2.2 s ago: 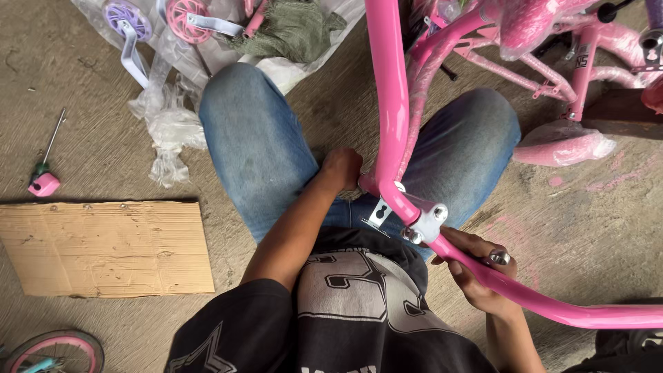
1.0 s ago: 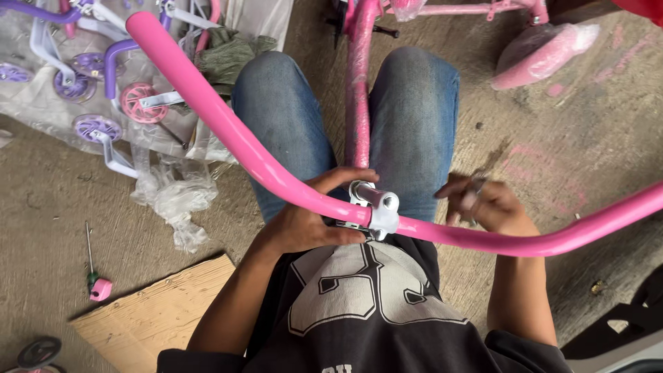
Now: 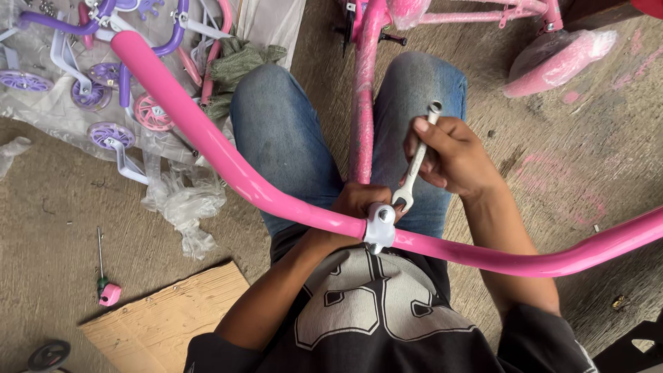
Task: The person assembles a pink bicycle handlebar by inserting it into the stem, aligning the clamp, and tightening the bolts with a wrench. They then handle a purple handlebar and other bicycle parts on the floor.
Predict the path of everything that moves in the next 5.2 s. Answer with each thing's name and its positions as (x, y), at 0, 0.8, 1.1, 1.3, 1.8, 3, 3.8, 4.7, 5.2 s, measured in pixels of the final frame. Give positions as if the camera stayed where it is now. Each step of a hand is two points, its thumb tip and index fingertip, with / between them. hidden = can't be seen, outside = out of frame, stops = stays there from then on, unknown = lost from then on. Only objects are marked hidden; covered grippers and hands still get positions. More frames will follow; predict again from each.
silver combination wrench: (417, 157) (351, 168) (384, 159) (442, 196) (448, 177) (453, 227) (394, 150) (408, 210) (405, 195)
left hand: (403, 220)/(385, 206) (403, 209)/(378, 209) (405, 207)/(376, 209) (405, 206)/(375, 212) (402, 207)/(375, 212) (403, 205)/(373, 211) (403, 204)/(376, 210) (404, 207)/(381, 210) (406, 211)/(391, 209)
right hand: (420, 119)/(418, 154) (325, 156)/(348, 178) (371, 137)/(385, 163) (459, 178)/(451, 193) (467, 170)/(448, 180) (469, 231)/(454, 228) (395, 135)/(397, 155) (393, 225)/(380, 210) (394, 230)/(389, 207)

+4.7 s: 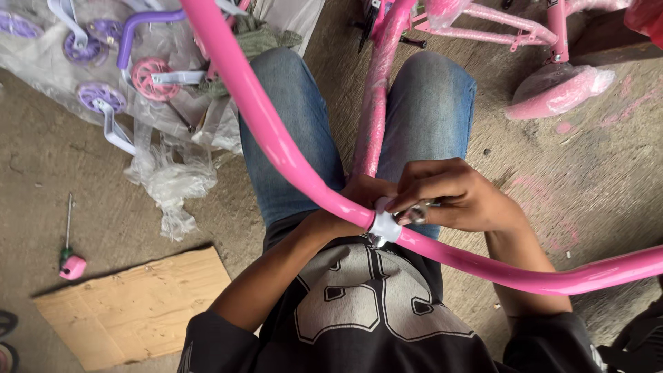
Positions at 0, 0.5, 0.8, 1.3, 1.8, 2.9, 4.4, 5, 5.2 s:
silver combination wrench: (420, 211) (418, 197) (420, 207) (415, 198) (421, 200) (436, 201) (442, 201) (439, 207) (444, 198)
left hand: (408, 209)/(384, 210) (410, 214)/(395, 210) (409, 221)/(399, 215) (396, 225)/(396, 217) (335, 187)/(362, 152) (392, 221)/(391, 210) (392, 217)/(389, 207) (392, 219)/(397, 207) (393, 219)/(395, 207)

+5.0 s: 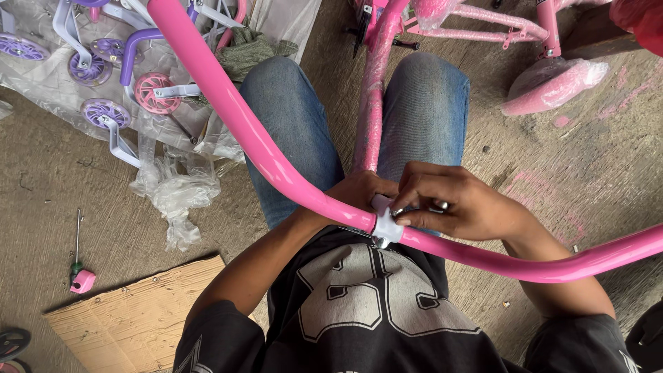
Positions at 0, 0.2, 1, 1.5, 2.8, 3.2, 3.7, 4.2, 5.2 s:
silver combination wrench: (438, 205) (443, 196) (441, 209) (441, 203) (432, 199) (433, 191) (433, 177) (410, 171) (431, 213)
left hand: (394, 220)/(399, 207) (395, 220)/(397, 207) (396, 219)/(399, 206) (396, 218)/(400, 206) (334, 204)/(342, 154) (382, 273)/(407, 195) (379, 213)/(390, 210) (376, 225)/(378, 214) (378, 221)/(393, 214)
right hand: (405, 227)/(396, 212) (408, 220)/(391, 210) (404, 226)/(398, 215) (412, 220)/(396, 211) (447, 158)/(437, 158) (449, 231)/(426, 218) (426, 198)/(443, 173) (404, 207)/(414, 169) (432, 225)/(425, 217)

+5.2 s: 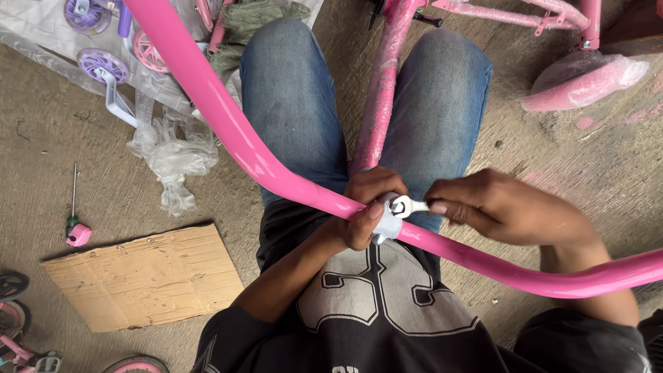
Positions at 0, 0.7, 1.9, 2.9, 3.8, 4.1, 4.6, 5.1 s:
silver combination wrench: (437, 207) (420, 163) (419, 160) (469, 194) (441, 217) (472, 187) (427, 155) (436, 207)
left hand: (380, 210)/(396, 203) (383, 200)/(386, 198) (389, 202)/(398, 198) (390, 212)/(406, 207) (385, 213)/(402, 204) (387, 211)/(403, 206) (383, 200)/(403, 181) (381, 205)/(401, 203)
right hand: (437, 219)/(430, 210) (415, 175)/(419, 166) (417, 174)/(438, 158) (455, 202)/(454, 203) (428, 216)/(436, 226) (459, 194)/(459, 192) (417, 175)/(450, 161) (426, 210)/(430, 218)

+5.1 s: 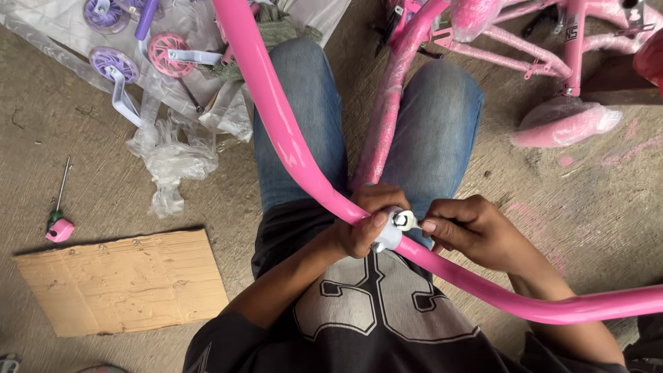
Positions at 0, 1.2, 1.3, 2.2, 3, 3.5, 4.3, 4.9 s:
silver combination wrench: (432, 226) (433, 225) (436, 222) (426, 177) (435, 222) (443, 191) (424, 177) (426, 182)
left hand: (384, 220)/(400, 220) (385, 218)/(401, 218) (388, 219)/(403, 217) (385, 202)/(396, 204) (391, 214)/(407, 215) (389, 215)/(399, 215) (390, 207)/(393, 213) (383, 208)/(393, 215)
right hand: (423, 228)/(425, 236) (427, 226)/(432, 229) (427, 228)/(435, 232) (415, 198)/(412, 186) (428, 229)/(434, 231) (436, 205)/(442, 189) (418, 193)/(427, 178) (414, 200)/(418, 185)

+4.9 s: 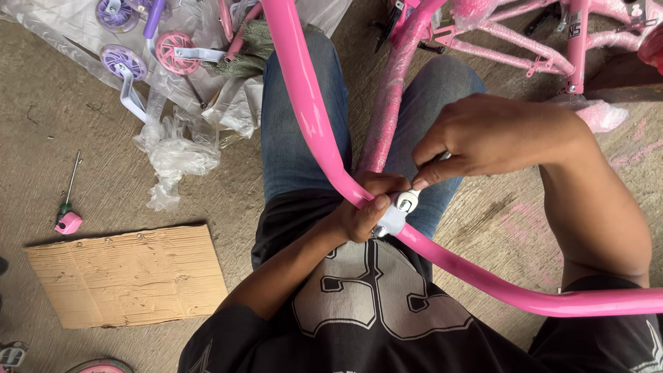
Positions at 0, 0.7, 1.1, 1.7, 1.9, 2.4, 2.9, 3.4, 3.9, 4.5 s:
pink handlebar with silver stem clamp: (391, 221) (389, 228) (394, 226) (392, 215) (387, 213) (399, 204) (404, 208) (398, 201) (381, 193) (397, 199)
silver combination wrench: (429, 173) (435, 223) (461, 202) (467, 244) (466, 230) (490, 222) (491, 208) (477, 229) (466, 215) (487, 207)
left hand: (384, 200)/(396, 210) (390, 212)/(406, 213) (393, 207)/(407, 212) (390, 193)/(404, 203) (387, 199)/(407, 197) (368, 200)/(399, 150) (277, 150)/(296, 153) (320, 73)/(332, 90) (295, 51)/(308, 75) (297, 80)/(312, 99)
right hand: (416, 192)/(421, 177) (427, 226)/(435, 229) (462, 204)/(453, 211) (473, 275)/(449, 246) (465, 255)/(450, 241) (482, 255)/(467, 230) (488, 238)/(470, 220) (470, 255)/(455, 239) (461, 249)/(445, 228) (486, 240)/(482, 205)

